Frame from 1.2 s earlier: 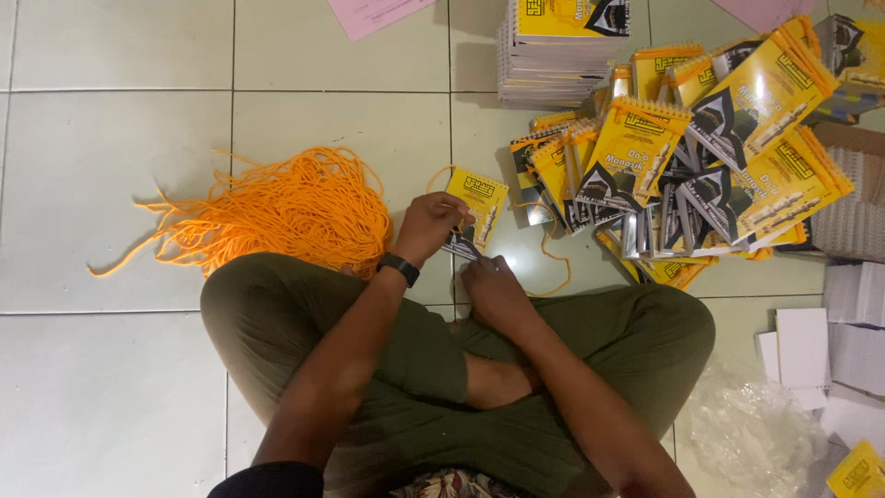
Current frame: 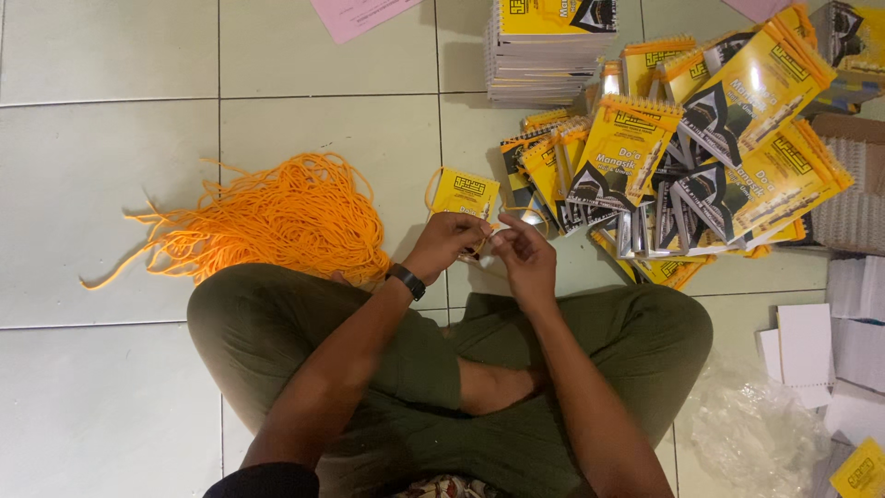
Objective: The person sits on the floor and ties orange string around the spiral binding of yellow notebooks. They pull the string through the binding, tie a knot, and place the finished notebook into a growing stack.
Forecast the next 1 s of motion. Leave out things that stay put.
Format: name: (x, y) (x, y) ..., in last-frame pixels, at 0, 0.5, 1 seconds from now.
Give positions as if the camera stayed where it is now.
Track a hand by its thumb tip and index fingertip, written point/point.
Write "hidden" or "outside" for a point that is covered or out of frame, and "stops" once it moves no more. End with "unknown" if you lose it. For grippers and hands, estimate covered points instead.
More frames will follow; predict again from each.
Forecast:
right hand: (494, 239)/(499, 222) (509, 227)/(515, 229) (493, 243)/(496, 244)

